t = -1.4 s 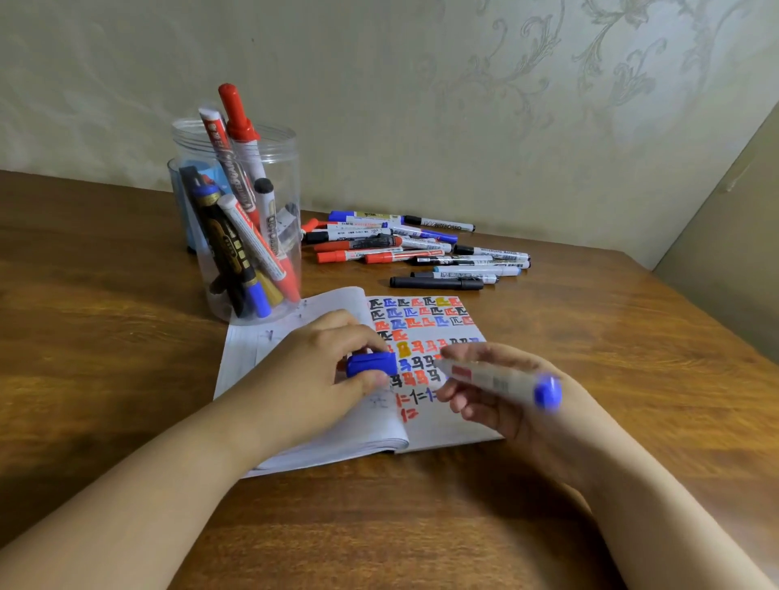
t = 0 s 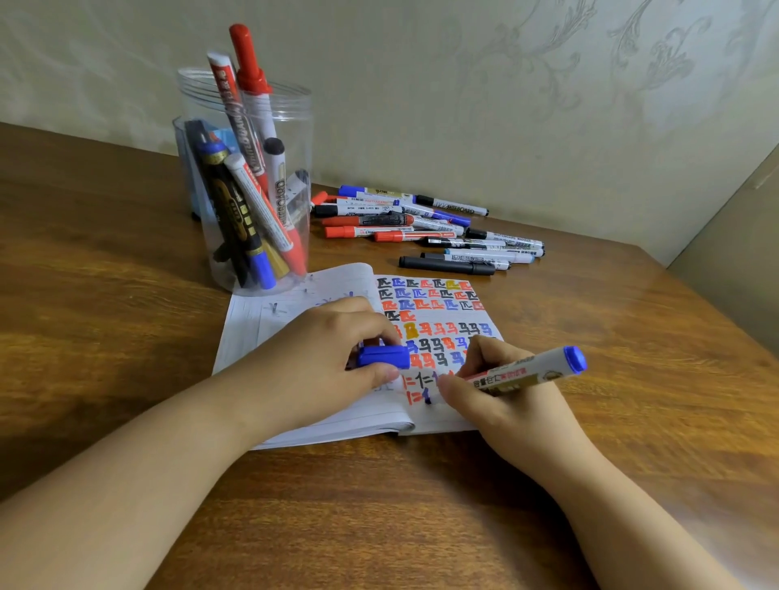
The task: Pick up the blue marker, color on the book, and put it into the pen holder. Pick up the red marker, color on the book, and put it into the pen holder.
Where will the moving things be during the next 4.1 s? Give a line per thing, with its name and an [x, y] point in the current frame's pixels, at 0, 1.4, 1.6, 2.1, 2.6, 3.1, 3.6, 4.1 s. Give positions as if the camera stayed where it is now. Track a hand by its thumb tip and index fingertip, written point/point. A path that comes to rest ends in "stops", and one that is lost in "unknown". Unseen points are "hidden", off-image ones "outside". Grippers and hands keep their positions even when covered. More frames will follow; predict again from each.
white marker with blue cap: [514, 375] [479, 289] [455, 298] [451, 311] [392, 247] [304, 52] [295, 122] [295, 122]
left hand: [404, 371]/[411, 347] [373, 303]/[383, 279] [387, 321]/[402, 293] [405, 337]/[407, 319] [336, 268]/[338, 242] [276, 233]/[276, 198] [296, 251]/[291, 207] [329, 266]/[337, 237]
right hand: [433, 377]/[472, 391] [437, 271]/[456, 292] [425, 278]/[447, 302] [417, 294]/[453, 311] [448, 226]/[437, 257] [318, 13]/[326, 16] [319, 72]/[301, 67] [418, 237]/[398, 213]

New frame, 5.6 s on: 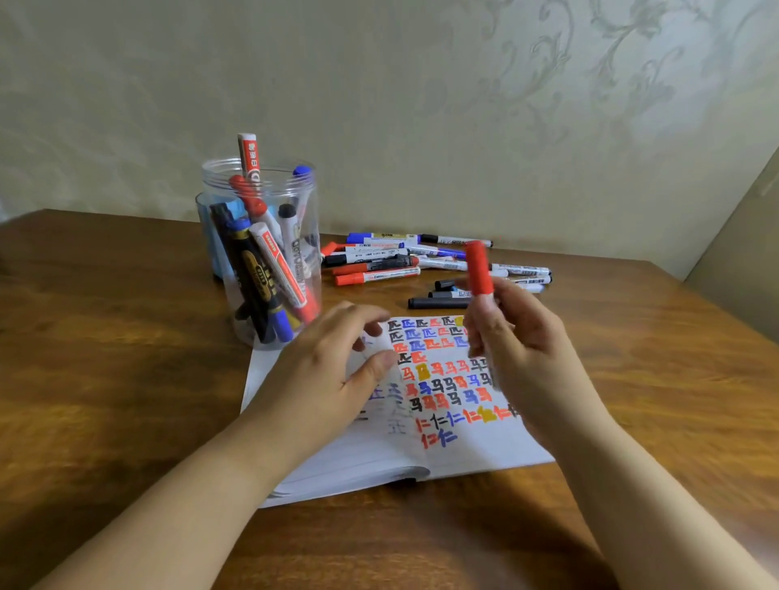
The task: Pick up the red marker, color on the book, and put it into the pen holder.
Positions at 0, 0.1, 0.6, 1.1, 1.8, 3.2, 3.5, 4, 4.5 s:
red whiteboard marker: [483, 298] [451, 330] [406, 386] [397, 391] [393, 391] [558, 415] [545, 413] stops
left hand: [404, 353]/[397, 308] [409, 346]/[397, 298] [406, 383]/[402, 387] [402, 387]/[386, 408] [402, 387]/[384, 411] [421, 423]/[425, 393] stops
right hand: [469, 297]/[451, 292] [442, 328]/[436, 331] [398, 397]/[413, 399] [393, 402]/[403, 403] [394, 405]/[401, 405] [470, 399]/[494, 419] [464, 404]/[496, 425] [472, 410]/[505, 431] [476, 410]/[505, 430]

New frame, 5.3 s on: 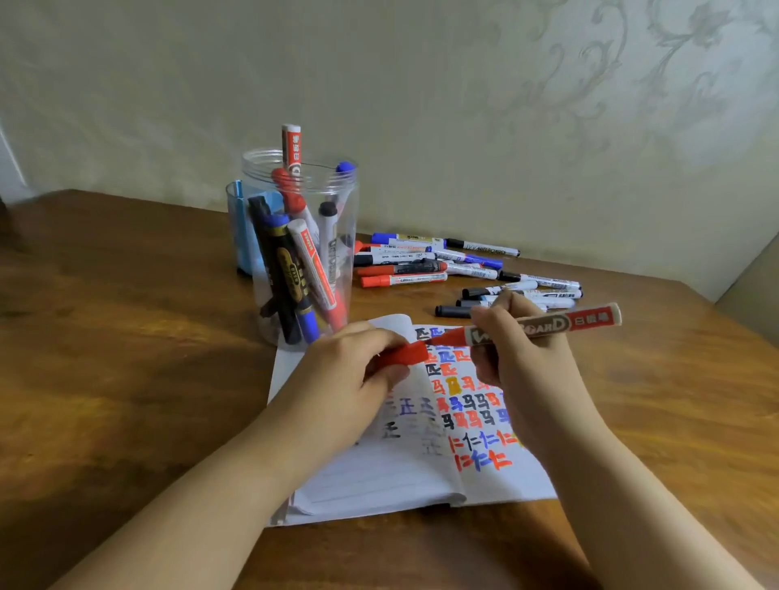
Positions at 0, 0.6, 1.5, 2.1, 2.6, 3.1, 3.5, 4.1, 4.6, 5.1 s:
red whiteboard marker: [526, 327] [496, 357] [471, 182] [340, 159] [342, 191] stops
red whiteboard marker: [404, 279] [404, 279] [404, 279] [404, 279] [404, 279] [404, 279] [395, 275] [441, 401] [442, 418] [588, 437]
left hand: [410, 356]/[418, 329] [439, 379]/[448, 352] [350, 307]/[337, 265] [330, 302]/[314, 247] [364, 323]/[362, 280] [363, 331]/[365, 300] [371, 332]/[369, 300] [445, 396]/[440, 395] [452, 413]/[440, 431] [446, 408]/[456, 381]
right hand: [467, 308]/[490, 330] [451, 339]/[488, 369] [525, 160]/[525, 175] [346, 108]/[344, 133] [395, 146]/[383, 149] [399, 278]/[389, 268] [391, 268]/[389, 256] [457, 436]/[450, 422] [436, 434]/[430, 420] [546, 386]/[540, 360]

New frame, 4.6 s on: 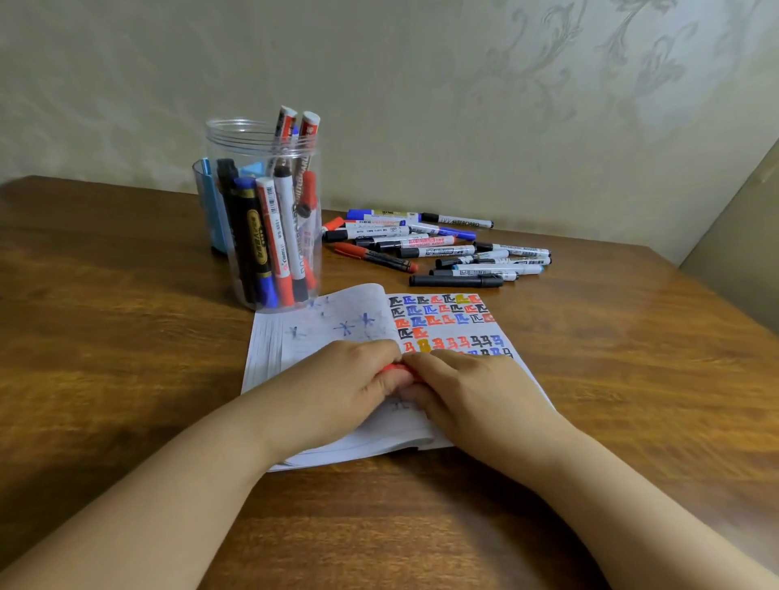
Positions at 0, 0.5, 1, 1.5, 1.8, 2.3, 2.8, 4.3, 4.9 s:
red whiteboard marker: [409, 372] [538, 377] [581, 378] [571, 385] [564, 389] [576, 385] [576, 386] [452, 321] [414, 282]
left hand: [417, 366]/[407, 383] [412, 361]/[420, 337] [419, 377]/[431, 350] [419, 387]/[428, 360] [420, 390]/[429, 361] [420, 387]/[429, 359] [419, 385]/[429, 357] [404, 338]/[408, 319] [358, 293]/[355, 272]
right hand: [402, 385]/[400, 376] [500, 334]/[495, 312] [518, 338]/[519, 372] [487, 374]/[524, 394] [484, 383]/[518, 398] [495, 378]/[533, 399] [498, 385]/[533, 400] [412, 309]/[448, 328] [448, 252]/[440, 281]

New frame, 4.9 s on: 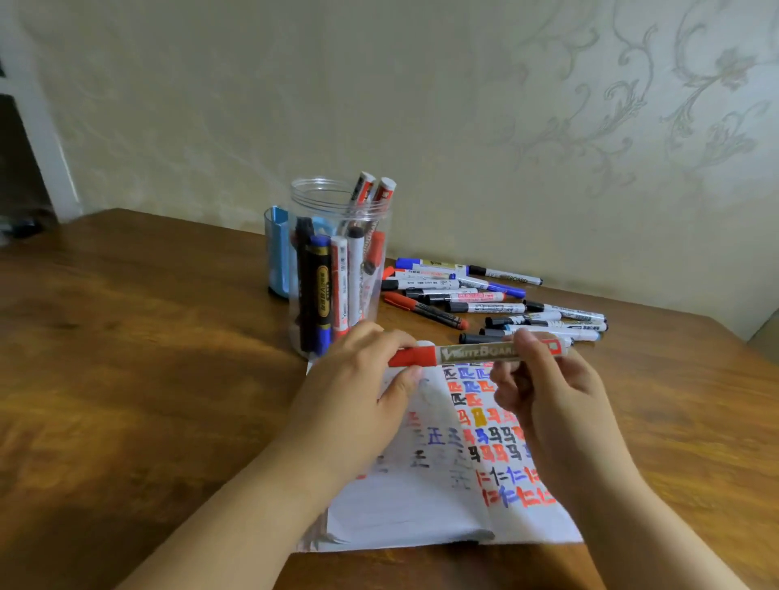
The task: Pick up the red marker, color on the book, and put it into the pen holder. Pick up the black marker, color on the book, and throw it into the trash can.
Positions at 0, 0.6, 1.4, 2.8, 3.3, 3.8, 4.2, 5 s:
red whiteboard marker: [480, 353] [388, 174] hidden hidden hidden hidden hidden hidden
black marker with red cap: [425, 310] [425, 310] [425, 310] [472, 438] [482, 447] [613, 459] [662, 469] [647, 483]
left hand: [423, 360]/[420, 336] [358, 323]/[339, 269] [396, 353]/[399, 318] [482, 433]/[488, 419] [490, 447]/[489, 438] [478, 431]/[492, 402] [489, 459]/[500, 422] [493, 471]/[500, 438]
right hand: [522, 328]/[508, 355] [389, 144]/[395, 153] [442, 300]/[438, 290] [479, 461]/[479, 466] [466, 454]/[451, 412] [599, 417]/[562, 415] [619, 429]/[595, 451] [570, 468]/[612, 497]

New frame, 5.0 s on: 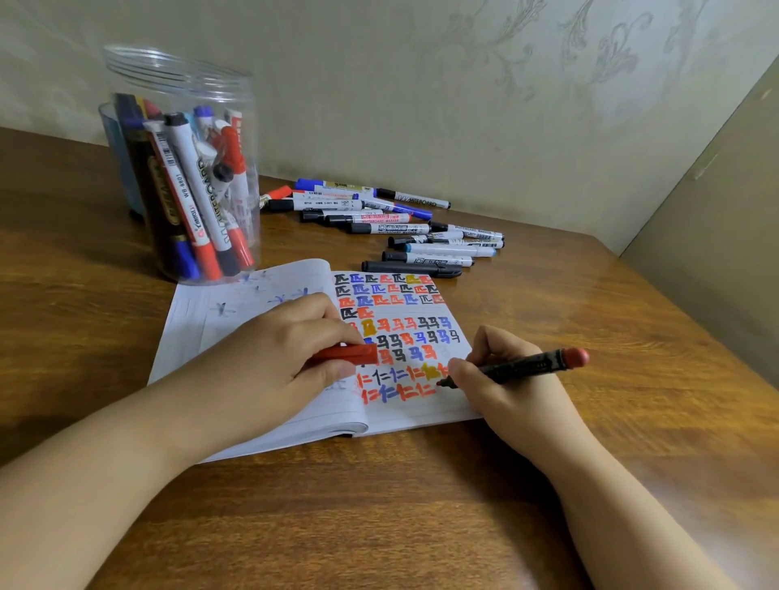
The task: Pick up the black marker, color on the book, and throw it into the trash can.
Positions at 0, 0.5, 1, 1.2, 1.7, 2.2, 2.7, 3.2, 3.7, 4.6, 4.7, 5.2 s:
black marker with red cap: [514, 369] [509, 326] [451, 297] [421, 308] [388, 299] [367, 312] [347, 296] [231, 356] hidden hidden hidden hidden
left hand: [361, 368]/[379, 341] [358, 341]/[368, 312] [335, 311]/[344, 289] [345, 326]/[361, 299] [343, 314]/[353, 291] [323, 319]/[339, 298] [304, 305]/[316, 285] [163, 377]/[186, 322] unknown
right hand: [446, 362]/[477, 380] [438, 315]/[455, 326] [396, 274]/[410, 293] [386, 286]/[408, 303] [448, 250]/[435, 280] [418, 275]/[392, 309] [395, 269]/[369, 280] [287, 350]/[225, 325] unknown

